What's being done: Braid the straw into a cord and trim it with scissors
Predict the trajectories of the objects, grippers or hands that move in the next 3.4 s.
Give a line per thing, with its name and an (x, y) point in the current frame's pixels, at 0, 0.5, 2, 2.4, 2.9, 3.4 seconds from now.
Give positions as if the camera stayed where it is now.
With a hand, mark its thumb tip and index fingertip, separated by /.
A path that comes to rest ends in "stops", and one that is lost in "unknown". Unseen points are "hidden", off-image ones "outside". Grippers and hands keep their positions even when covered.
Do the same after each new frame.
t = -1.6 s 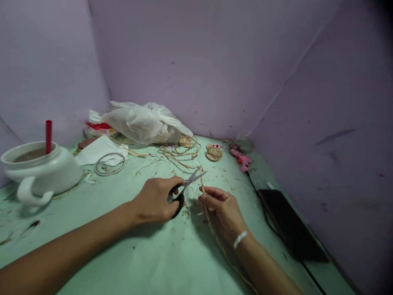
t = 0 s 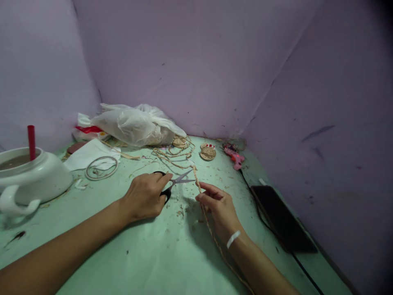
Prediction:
black-handled scissors: (173, 184) (174, 185) (166, 175) (169, 179) (176, 189) (174, 187)
left hand: (162, 193)/(172, 176) (162, 194)/(173, 177) (168, 186)/(169, 175) (167, 192)/(172, 180) (166, 200)/(174, 182) (161, 195)/(173, 181)

